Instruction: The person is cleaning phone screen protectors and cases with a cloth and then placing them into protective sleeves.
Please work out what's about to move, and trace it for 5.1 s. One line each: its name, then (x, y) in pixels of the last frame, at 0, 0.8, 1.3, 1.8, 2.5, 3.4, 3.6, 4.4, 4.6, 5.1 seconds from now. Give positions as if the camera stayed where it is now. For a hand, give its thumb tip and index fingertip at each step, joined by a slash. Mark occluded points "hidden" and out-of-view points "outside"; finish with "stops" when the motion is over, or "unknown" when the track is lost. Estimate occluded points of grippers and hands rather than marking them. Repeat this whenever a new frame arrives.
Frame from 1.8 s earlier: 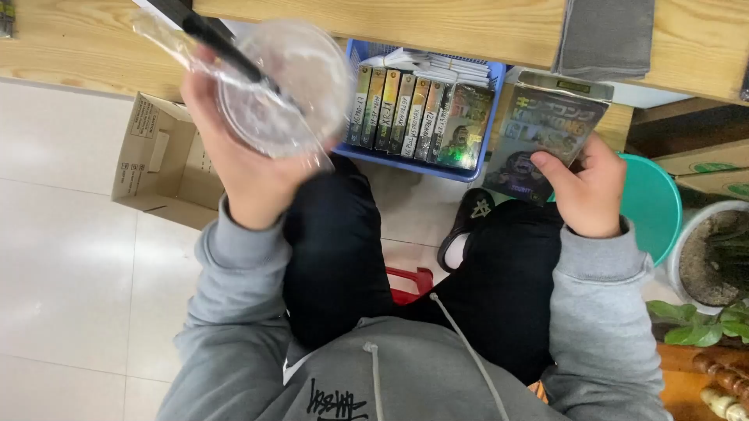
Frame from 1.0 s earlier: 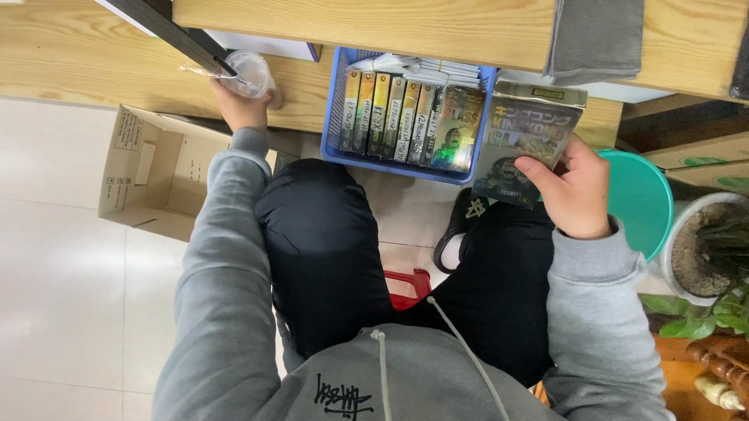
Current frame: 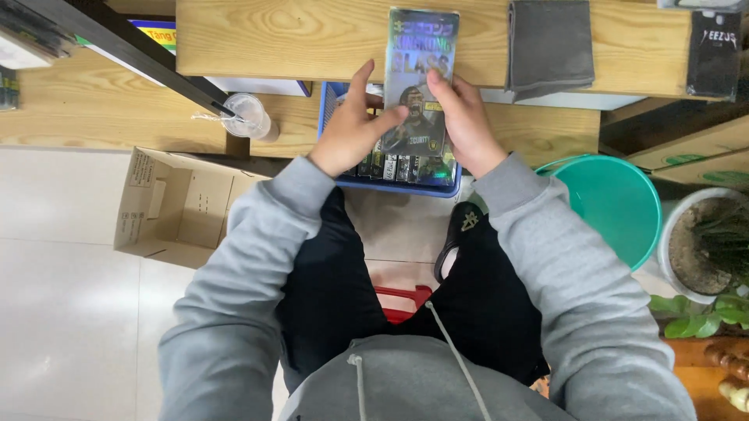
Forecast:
holographic screen protector box: (419, 82) (200, 213) (230, 227) (250, 223) (256, 243) (259, 242) (260, 241) (242, 218) stops
left hand: (405, 109)/(373, 60) (212, 214)/(201, 213) (247, 231)/(240, 235) (267, 244)/(268, 239) (266, 242)/(254, 221) (260, 250)/(248, 245) (268, 244)/(244, 240) (284, 232)/(286, 218) (280, 224)/(276, 209) (239, 213)/(232, 201)
right hand: (430, 74)/(415, 75) (410, 206)/(400, 192) (392, 201)/(384, 193) (397, 204)/(392, 193) (392, 208)/(384, 197) (394, 210)/(387, 197) (393, 216)/(384, 200) (404, 206)/(401, 183) (407, 204)/(408, 186) (398, 162)/(426, 134)

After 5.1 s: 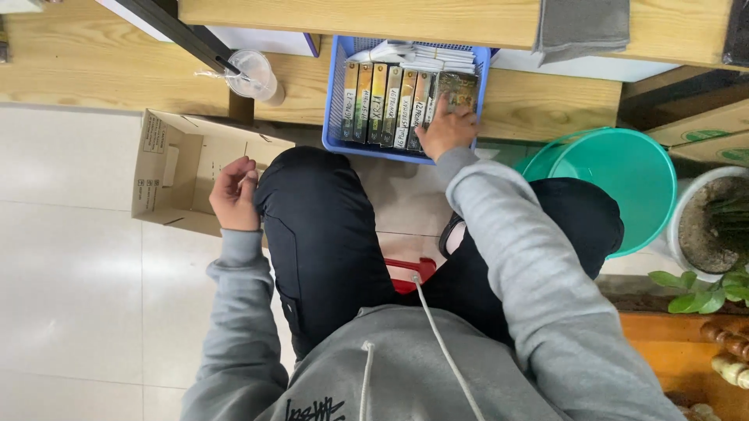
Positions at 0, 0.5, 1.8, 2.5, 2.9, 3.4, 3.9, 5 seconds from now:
clear plastic drink cup with straw: (254, 77) (254, 77) (254, 77) (266, 75) (258, 74) (510, 247) (542, 283) (510, 264)
holographic screen protector box: (455, 99) (447, 98) (508, 76) (512, 72) (506, 76) (523, 69) (518, 68) (508, 73)
left hand: (254, 172)/(246, 160) (411, 206)/(414, 183) (349, 71)/(331, 93) (280, 100)/(244, 65) (277, 100)/(227, 52) (493, 299)/(509, 241) (512, 371)/(541, 292) (539, 376)/(527, 343)
right hand: (419, 124)/(450, 94) (425, 116)/(463, 87) (521, 91)/(525, 76) (520, 77)/(523, 67) (516, 87)/(520, 74) (527, 86)/(529, 72) (525, 85)/(525, 69) (514, 89)/(518, 72)

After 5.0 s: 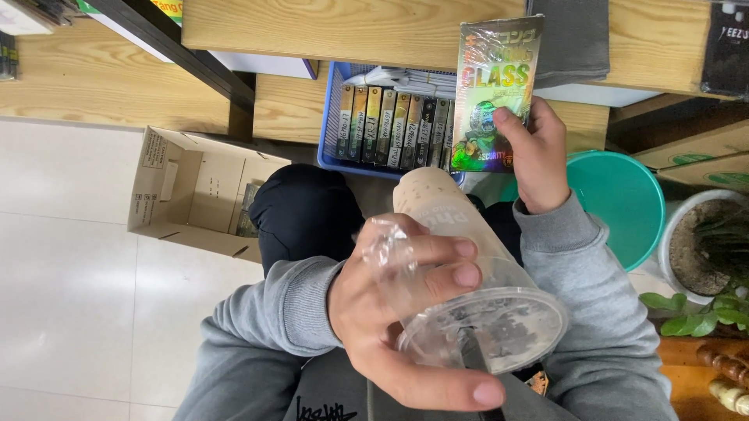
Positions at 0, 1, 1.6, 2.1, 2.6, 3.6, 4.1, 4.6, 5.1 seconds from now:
clear plastic drink cup with straw: (468, 281) (247, 90) (253, 93) (265, 88) stops
holographic screen protector box: (495, 95) (479, 77) (504, 59) (536, 24) (459, 50) (415, 11) outside stops
gray cleaning cloth: (573, 39) (573, 39) (573, 39) (573, 39) (573, 39) (564, 54) (492, 78) (469, 76) (477, 54)
left hand: (506, 395)/(490, 361) (266, 100)/(213, 70) (273, 110)/(222, 78) (346, 19)/(351, 64) (397, 35)/(437, 35) (401, 27)/outside (493, 114)/(489, 64) (431, 61)/(444, 58) (396, 20)/(389, 13)
right hand: (497, 110)/(502, 94) (493, 110)/(497, 96) (489, 109)/(491, 97) (482, 55)/(468, 59) (552, 43)/(541, 73) (581, 42)/(583, 55) (480, 73)/(490, 101) (529, 52)/(528, 88) (601, 24)/(590, 58)

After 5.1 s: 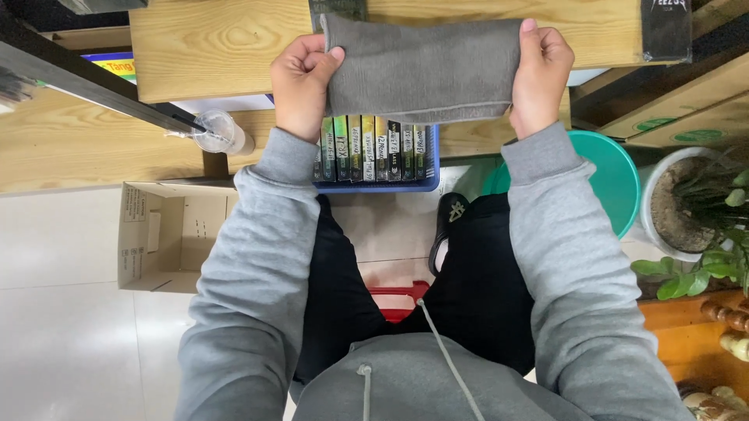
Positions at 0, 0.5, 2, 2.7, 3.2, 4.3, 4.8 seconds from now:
gray cleaning cloth: (421, 69) (421, 66) (405, 142) (406, 140) (406, 141) (399, 68) (402, 70)
left hand: (339, 50)/(331, 44) (349, 71)/(347, 27) (406, 104)/(401, 106) (401, 116)/(393, 105) (411, 117)/(403, 110) (295, 37)/(267, 30) (295, 41)/(274, 35)
right hand: (532, 21)/(529, 54) (506, 35)/(509, 33) (409, 137)/(418, 119) (412, 134)/(426, 111) (410, 142)/(414, 116) (507, 49)/(518, 39) (514, 49)/(536, 43)

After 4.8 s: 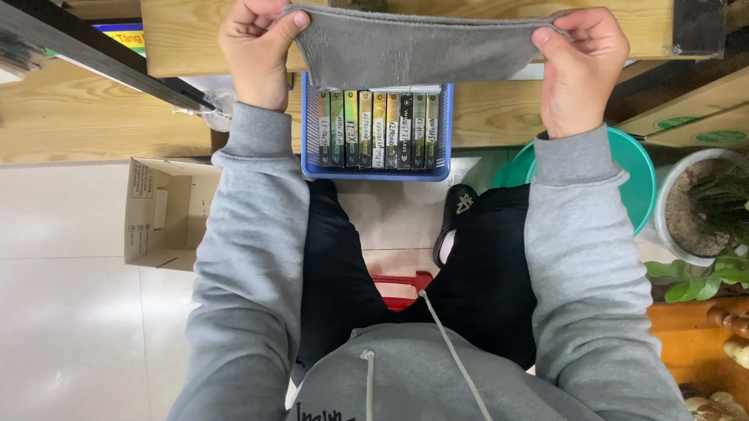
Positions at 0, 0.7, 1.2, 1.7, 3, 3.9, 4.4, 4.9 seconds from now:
gray cleaning cloth: (418, 49) (417, 42) (422, 70) (428, 39) (412, 110) (397, 93) (390, 97) (407, 108)
left hand: (308, 13)/(286, 6) (306, 15)/(292, 18) (341, 30)/(324, 41) (310, 8)/(303, 18) (425, 92)/(415, 79) (398, 83)/(389, 77) (375, 77)/(370, 66) (347, 92)/(365, 72)
right hand: (537, 31)/(562, 26) (542, 34)/(564, 5) (524, 39)/(538, 34) (561, 15)/(574, 13) (427, 94)/(436, 74) (439, 93)/(446, 51) (418, 114)/(431, 96) (440, 88)/(456, 72)

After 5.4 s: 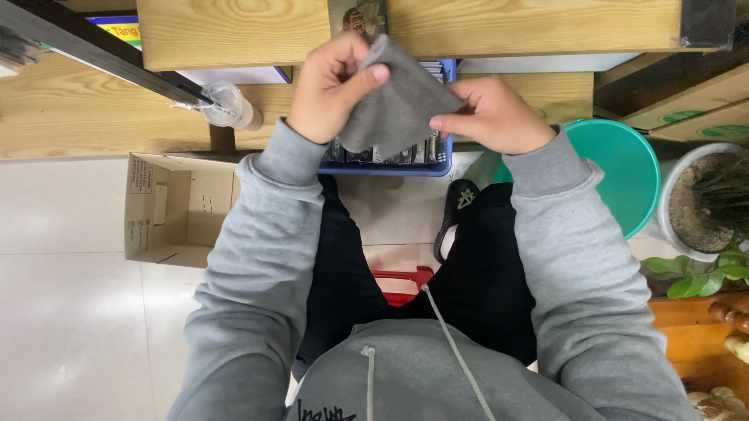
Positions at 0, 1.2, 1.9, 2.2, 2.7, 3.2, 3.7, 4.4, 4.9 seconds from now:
holographic screen protector box: (358, 19) (402, 56) (421, 133) (389, 85) (405, 119) (433, 122) (368, 66) (430, 118) (380, 71)
gray cleaning cloth: (398, 101) (413, 74) (453, 55) (472, 78) (426, 68) (489, 56) (384, 126) (484, 52) (378, 135)
left hand: (387, 68)/(368, 78) (403, 103)/(400, 80) (410, 131)/(431, 95) (356, 83)/(386, 59) (399, 119)/(424, 94) (405, 121)/(433, 91) (332, 78)/(396, 79) (406, 123)/(429, 87) (340, 84)/(404, 88)
right hand: (432, 123)/(431, 123) (413, 108)/(400, 87) (448, 104)/(452, 35) (488, 79)/(468, 39) (410, 123)/(408, 56) (527, 29)/(490, 12) (363, 192)/(346, 131) (529, 29)/outside (362, 191)/(344, 139)

